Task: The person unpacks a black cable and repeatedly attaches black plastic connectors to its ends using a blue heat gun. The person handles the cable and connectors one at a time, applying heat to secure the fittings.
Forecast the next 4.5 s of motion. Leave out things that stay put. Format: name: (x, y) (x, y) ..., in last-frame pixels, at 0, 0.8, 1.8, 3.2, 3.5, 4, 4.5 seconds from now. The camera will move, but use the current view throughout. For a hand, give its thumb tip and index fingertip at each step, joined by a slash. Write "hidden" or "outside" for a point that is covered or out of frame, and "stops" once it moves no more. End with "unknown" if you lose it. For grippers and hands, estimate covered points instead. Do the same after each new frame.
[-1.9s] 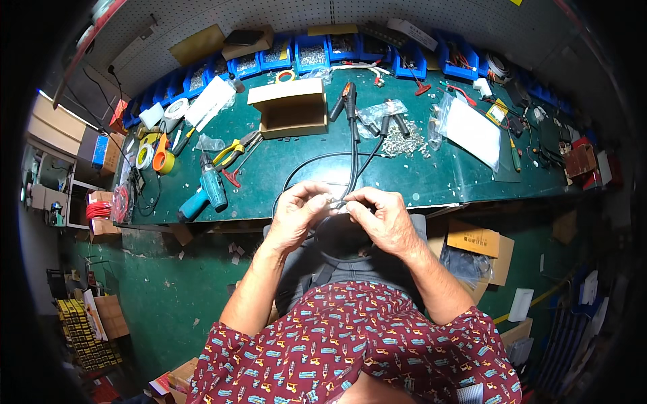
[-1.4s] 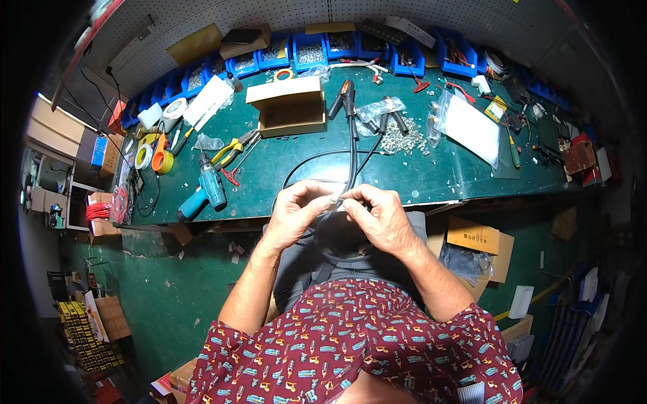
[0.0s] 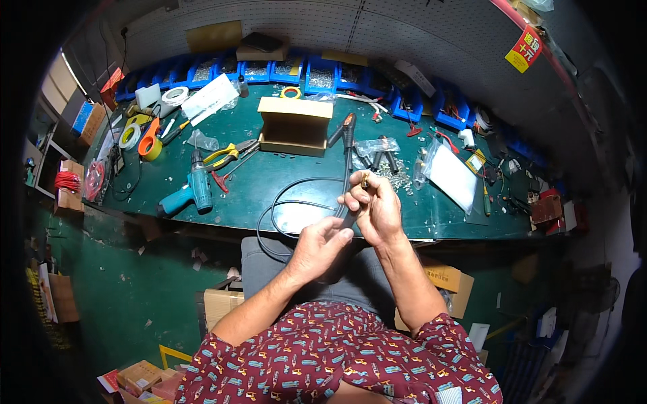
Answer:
teal cordless drill: (196, 189) (196, 189) (196, 189) (296, 253) (295, 250) (319, 248) (314, 256)
black cable with clamp: (349, 215) (359, 207) (328, 257) (346, 243) (354, 240) (300, 187) (350, 251)
brass cable plug: (365, 182) (382, 174) (402, 181) (386, 183) (391, 184) (388, 191) (374, 185)
black connector sleeve: (346, 222) (354, 214) (339, 248) hidden hidden hidden hidden
left hand: (349, 234)/(349, 229) (348, 228)/(344, 232) (228, 205)/(226, 178) (315, 271)/(315, 249) (310, 270)/(306, 248) (329, 271)/(332, 256) (311, 272)/(307, 250)
right hand: (370, 173)/(356, 179) (389, 165)/(375, 170) (411, 167)/(399, 179) (391, 170)/(384, 182) (398, 169)/(383, 185) (399, 172)/(388, 185) (381, 169)/(372, 186)

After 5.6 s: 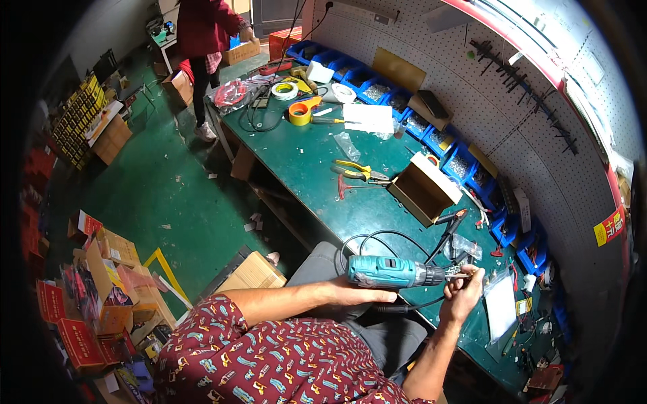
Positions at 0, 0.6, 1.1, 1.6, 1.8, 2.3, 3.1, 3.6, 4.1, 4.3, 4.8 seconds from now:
teal cordless drill: (392, 273) (394, 278) (385, 296) (381, 288) (374, 283) (360, 256) (349, 217) stops
black cable with clamp: (409, 308) (413, 308) (420, 311) (419, 273) (431, 269) (413, 295) (417, 297) (453, 311) (458, 320) stops
brass cable plug: (468, 275) (466, 275) (462, 277) (484, 289) (493, 292) (494, 293) (493, 286) (516, 315) (503, 346) stops
black connector sleeve: (394, 308) hidden hidden hidden hidden hidden (376, 288) (409, 301) (424, 302) stops
left hand: (396, 300)/(400, 288) (389, 306)/(396, 297) (375, 294)/(388, 279) (381, 318)/(395, 302) (378, 316)/(393, 301) (359, 286)/(369, 274) (376, 301)/(384, 288) (406, 317)/(409, 309) (422, 319)/(429, 305) stops
right hand: (483, 270)/(465, 273) (481, 271)/(462, 272) (472, 268)/(457, 283) (496, 290)/(472, 291) (503, 297)/(482, 291) (512, 295)/(495, 292) (499, 290)/(498, 275) (523, 315)/(526, 304) (504, 359)/(512, 342) stops

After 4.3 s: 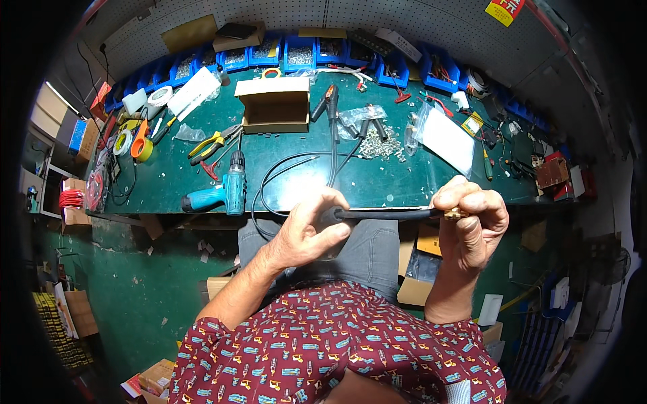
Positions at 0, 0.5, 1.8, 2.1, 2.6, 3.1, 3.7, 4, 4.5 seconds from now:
black cable with clamp: (374, 214) (373, 212) (269, 237) (281, 241) (287, 240) (284, 240) (284, 249) (284, 252) (283, 242)
brass cable plug: (454, 214) (454, 208) (374, 204) (376, 203) (341, 214) (324, 219) (322, 222) (323, 223) hidden
black connector sleeve: (332, 215) (331, 213) (356, 208) (360, 205) (357, 202) hidden hidden hidden hidden
left hand: (346, 230)/(343, 208) (339, 230)/(340, 211) (367, 225)/(366, 200) (373, 217)/(369, 198) (366, 204)/(359, 197) (326, 219)/(330, 228) (324, 225)/(328, 233) (323, 225)/(327, 232) (324, 216)/(329, 219)
right hand: (467, 233)/(464, 202) (465, 224)/(462, 197) (385, 202)/(381, 198) (382, 193)/(378, 192) (371, 188)/(368, 193) (317, 225)/(320, 219) (310, 227)/(314, 226) (313, 226)/(314, 224) (337, 207)/(320, 218)

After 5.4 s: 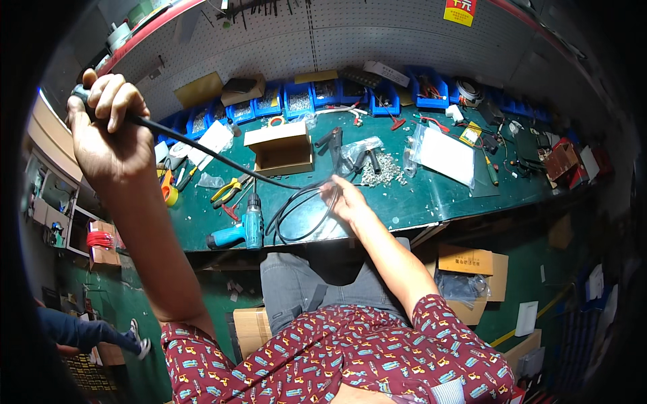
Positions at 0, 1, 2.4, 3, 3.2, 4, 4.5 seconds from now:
black cable with clamp: (243, 170) (279, 263) (285, 246) (276, 221) stops
black cable with clamp: (288, 202) (288, 202) (288, 202) (346, 193) (330, 188) (320, 197) (329, 200)
black connector sleeve: (85, 98) (243, 157) (247, 182) (260, 199) (265, 205) stops
left hand: (68, 107)/(90, 77) (249, 158)/(250, 156) (258, 181)/(255, 175) (281, 186)/(271, 170) (308, 182)/(302, 167) (307, 218)/(308, 215) (294, 208)/(288, 208)
right hand: (335, 176)/(330, 181) (350, 172)/(350, 171) (383, 156)/(394, 158) (340, 123)/(345, 126) (344, 82)/(347, 85) (318, 211)/(323, 206) (315, 212)/(320, 211)

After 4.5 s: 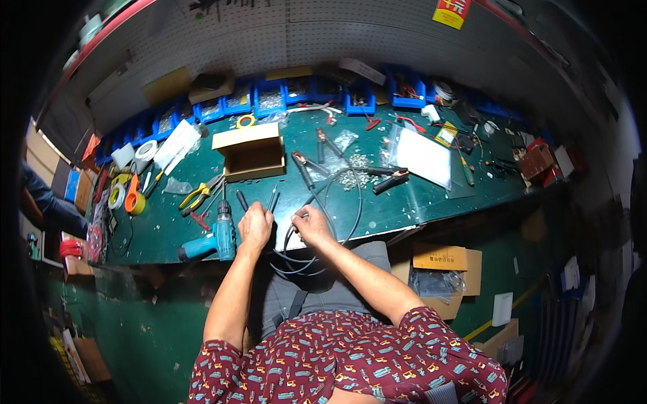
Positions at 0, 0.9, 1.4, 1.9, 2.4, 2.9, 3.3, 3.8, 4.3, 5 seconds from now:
black cable with clamp: (306, 204) (268, 219) (295, 202) (328, 235) (331, 228) (335, 231) (349, 228) (342, 239) (275, 232) (287, 240)
small clear plastic bag: (388, 149) (388, 149) (388, 149) (388, 149) (388, 149) (388, 149) (383, 153) (330, 151) (272, 188) (222, 175)
left hand: (269, 212)/(263, 212) (286, 237)/(282, 245) (298, 237)/(300, 228) (295, 201)/(290, 187) (309, 191)/(308, 183) (353, 173)/(352, 163) (380, 157)/(372, 155) (312, 144)/(314, 147) (269, 188)/(267, 187) (220, 180)/(213, 177)
right hand: (291, 216)/(297, 215) (378, 172)/(383, 181) (300, 231)/(293, 226) (345, 222)/(337, 223) (339, 221)/(331, 222) (343, 223)/(332, 225) (342, 234)/(334, 235) (347, 201)/(343, 204) (307, 198)/(306, 197) (309, 199)/(303, 213)

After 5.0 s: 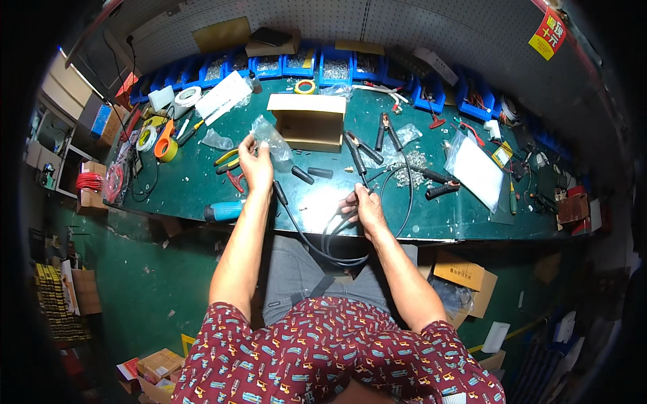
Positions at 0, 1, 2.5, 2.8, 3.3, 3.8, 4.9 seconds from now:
black cable with clamp: (337, 230) (349, 229) (332, 217) (332, 219) (339, 229) (333, 240) (344, 223)
black connector sleeve: (302, 175) (319, 172) (303, 193) (309, 200) (319, 212) (331, 230) hidden
small clear plastic bag: (271, 138) (275, 155) stops
small metal ferrule: (303, 209) hidden hidden hidden hidden hidden (318, 207)
left hand: (268, 143)/(261, 138) (313, 169)/(317, 170) (315, 191)/(309, 192) (322, 203)/(316, 199) (333, 225)/(328, 213) (327, 205)/(330, 208) (304, 199)/(312, 196)
right hand: (359, 185)/(349, 197) (346, 215)/(345, 209) (335, 224)/(332, 219) (333, 226)/(329, 220) (327, 235)/(330, 226) (333, 249)/(335, 238) (338, 222)/(336, 213)

